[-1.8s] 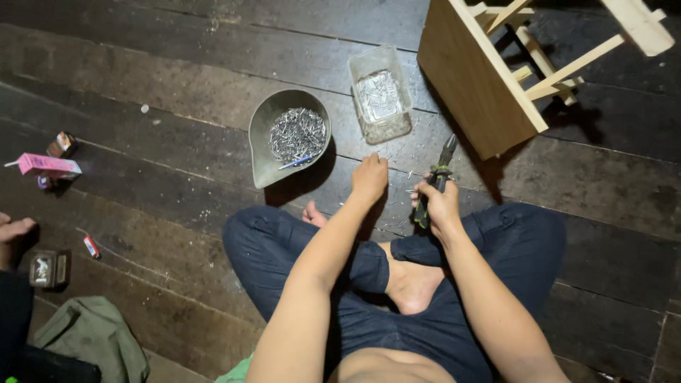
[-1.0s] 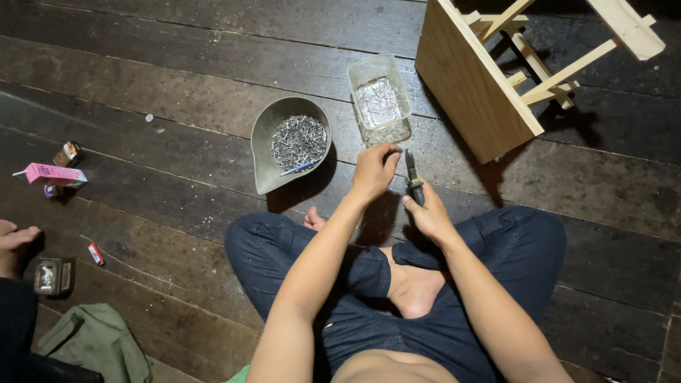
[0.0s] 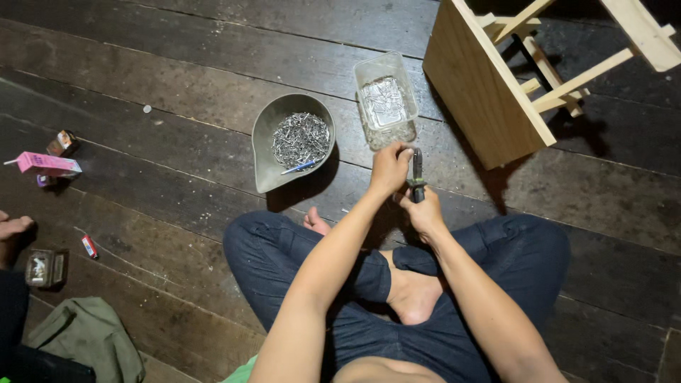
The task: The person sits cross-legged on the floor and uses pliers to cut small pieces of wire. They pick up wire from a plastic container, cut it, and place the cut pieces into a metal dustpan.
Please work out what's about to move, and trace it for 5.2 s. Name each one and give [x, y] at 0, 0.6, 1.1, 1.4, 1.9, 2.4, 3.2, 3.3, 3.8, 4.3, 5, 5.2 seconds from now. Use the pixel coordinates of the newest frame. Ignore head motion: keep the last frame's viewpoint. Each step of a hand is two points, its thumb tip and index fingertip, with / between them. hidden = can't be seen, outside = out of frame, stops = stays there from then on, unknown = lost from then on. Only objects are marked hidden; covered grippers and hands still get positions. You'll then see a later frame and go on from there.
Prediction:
black and green pliers: [417, 180] [454, 180] [451, 179] [430, 180] [427, 178] [421, 180] [435, 180] [435, 179] [428, 182] [419, 184] stops
small wire piece: hidden hidden hidden hidden hidden hidden hidden hidden [400, 146] [410, 144] [413, 152] [413, 151]
left hand: [411, 149]/[413, 147] [428, 140]/[429, 135] [415, 133]/[414, 135] [419, 146]/[420, 142] [418, 156]/[422, 151] [410, 153]/[416, 149] [382, 141]/[384, 130] [383, 136]/[383, 131] [402, 152]/[402, 136] [405, 146]/[405, 143] [411, 154]/[411, 151] [410, 153]/[410, 150]
right hand: [398, 201]/[403, 199] [429, 186]/[435, 185] [427, 187]/[433, 186] [414, 202]/[416, 193] [415, 204]/[419, 193] [404, 199]/[411, 195] [413, 195]/[420, 190] [414, 194]/[420, 188] [410, 203]/[415, 193] [405, 211]/[406, 198] [408, 207]/[410, 190] [412, 208]/[412, 189]

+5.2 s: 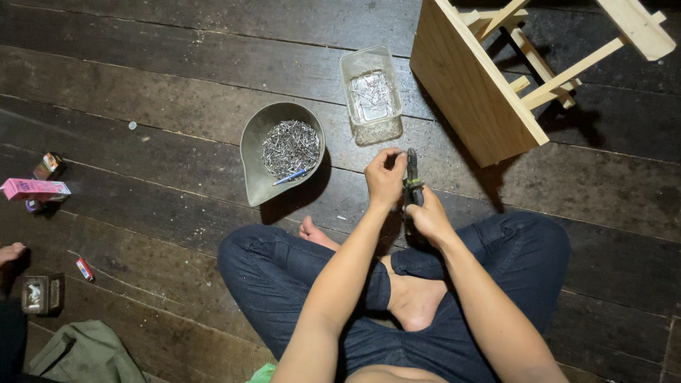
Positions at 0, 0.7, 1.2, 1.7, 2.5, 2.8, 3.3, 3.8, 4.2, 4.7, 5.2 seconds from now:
black and green pliers: [413, 182] [416, 176] [423, 175] [437, 172] [458, 171] [459, 171] [422, 180] [413, 179] [415, 177] [420, 177] [415, 184]
small wire piece: hidden hidden hidden hidden hidden hidden [383, 167] [383, 141] [401, 144] [387, 149] [385, 160]
left hand: [402, 155]/[402, 152] [403, 150]/[403, 149] [400, 136]/[399, 135] [396, 112]/[381, 107] [384, 232]/[384, 231] [387, 224]/[386, 227] [384, 168]/[382, 163] [379, 143]/[382, 140] [397, 146]/[402, 139] [386, 149]/[387, 145] [386, 157]/[385, 160]
right hand: [408, 210]/[407, 191] [400, 196]/[404, 194] [406, 192]/[407, 189] [418, 182]/[424, 179] [434, 181]/[441, 175] [434, 181]/[441, 175] [411, 204]/[411, 191] [408, 209]/[404, 191] [413, 203]/[408, 184] [418, 204]/[412, 186] [412, 213]/[407, 194]

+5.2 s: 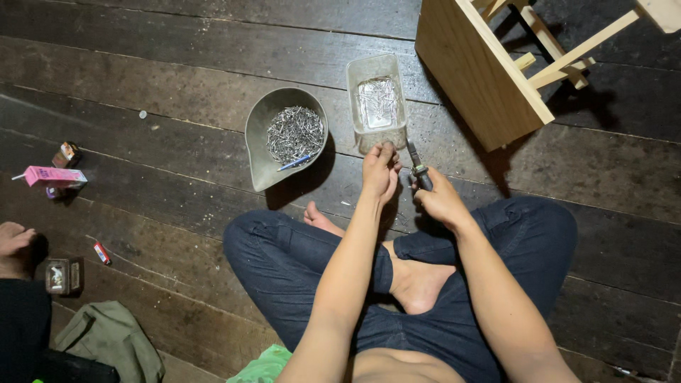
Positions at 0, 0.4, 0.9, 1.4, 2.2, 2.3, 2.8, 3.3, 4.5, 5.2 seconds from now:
black and green pliers: [419, 169] [418, 170] [416, 173] [430, 164] [419, 170] [420, 169] [420, 169] [425, 166] [449, 150] [453, 151]
left hand: [390, 142]/[390, 145] [389, 141]/[389, 131] [390, 152]/[384, 128] [383, 170]/[381, 161] [395, 149]/[395, 138] [396, 147]/[395, 139] [400, 147]/[404, 142] [408, 142]/[410, 139] [378, 154]/[378, 145] [378, 166]/[370, 162]
right hand: [416, 198]/[411, 180] [415, 199]/[411, 180] [418, 202]/[415, 182] [428, 191]/[426, 176] [420, 194]/[418, 175] [422, 193]/[419, 168] [424, 193]/[421, 167] [424, 187]/[422, 168] [426, 162]/[432, 161] [429, 162]/[436, 160]

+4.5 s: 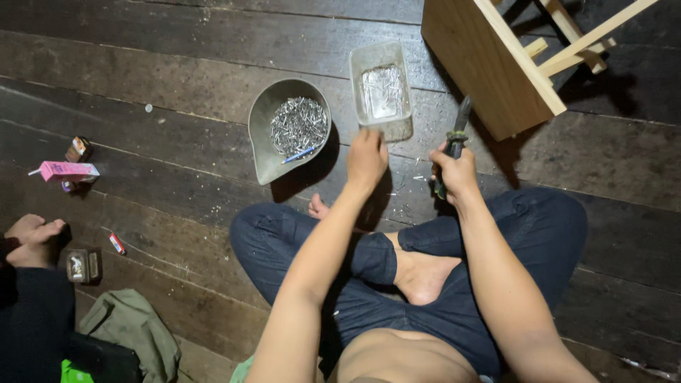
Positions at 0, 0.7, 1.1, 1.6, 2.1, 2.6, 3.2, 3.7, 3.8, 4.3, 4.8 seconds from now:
black and green pliers: [454, 139] [459, 140] [459, 139] [462, 138] [428, 150] [428, 150] [431, 150] [435, 145] [435, 143] [442, 146] [462, 141]
small wire piece: hidden hidden hidden hidden [402, 119] [418, 120] [419, 121] [429, 116] [430, 114] hidden hidden
left hand: [382, 144]/[382, 135] [382, 156]/[375, 151] [393, 158]/[388, 155] [396, 167]/[391, 161] [398, 119]/[397, 114] [418, 121]/[413, 116] [419, 122]/[415, 115] [427, 118]/[424, 112] [429, 116]/[426, 111] [389, 88]/[388, 84] [409, 186]/[398, 176]
right hand: [431, 152]/[437, 151] [433, 153]/[441, 150] [433, 152]/[440, 150] [434, 152]/[442, 147] [418, 180]/[416, 164] [425, 179]/[420, 161] [426, 178]/[420, 163] [421, 164]/[424, 161] [416, 162]/[423, 161] [417, 158]/[429, 158] [436, 149]/[440, 150]

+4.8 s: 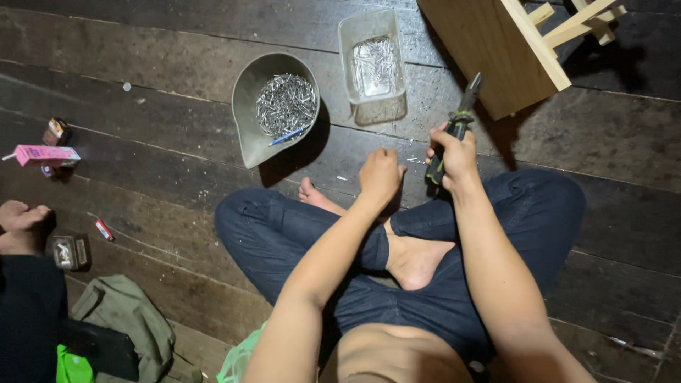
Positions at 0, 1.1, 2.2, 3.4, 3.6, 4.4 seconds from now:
black and green pliers: [459, 120] [456, 122] [413, 148] [416, 143] [421, 140] [435, 126]
small wire piece: hidden [388, 147] [386, 121] [399, 116] [407, 112] [425, 99]
left hand: [403, 169]/[391, 159] [389, 151]/[389, 140] [384, 124]/[384, 117] [396, 117]/[400, 116] [405, 112]/[409, 112] [424, 100]/[427, 100]
right hand: [431, 130]/[435, 131] [429, 136]/[435, 133] [420, 174]/[415, 144] [419, 168]/[414, 141] [422, 164]/[416, 141] [421, 146]/[427, 142]

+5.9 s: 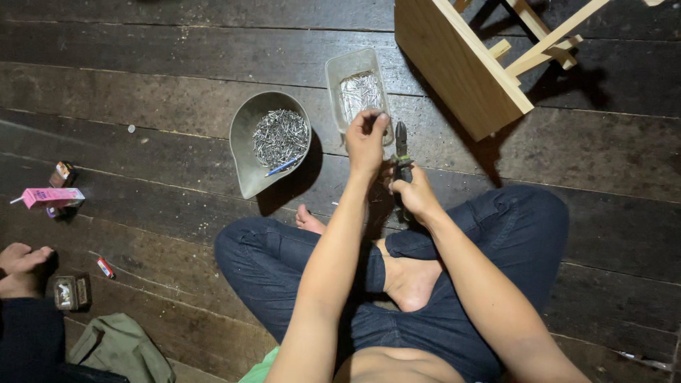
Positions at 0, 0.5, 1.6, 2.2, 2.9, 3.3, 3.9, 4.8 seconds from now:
black and green pliers: [402, 161] [408, 160] [440, 149] [437, 154] [409, 165] [393, 171] [400, 167] [437, 151]
small wire piece: [385, 115] [400, 126] hidden hidden hidden hidden hidden hidden
small wire piece: hidden hidden hidden hidden [368, 159] [376, 145] [388, 142] hidden
left hand: [384, 116]/[382, 113] [397, 128]/[395, 125] [377, 187]/[368, 177] [376, 190]/[375, 189] [370, 160]/[368, 157] [375, 144]/[368, 143] [387, 143]/[382, 142] [379, 178]/[379, 163]
right hand: [388, 184]/[389, 173] [398, 182]/[398, 170] [416, 157]/[421, 155] [412, 165]/[419, 162] [396, 191]/[397, 175] [389, 202]/[385, 185] [386, 187]/[389, 182] [410, 162]/[417, 160]

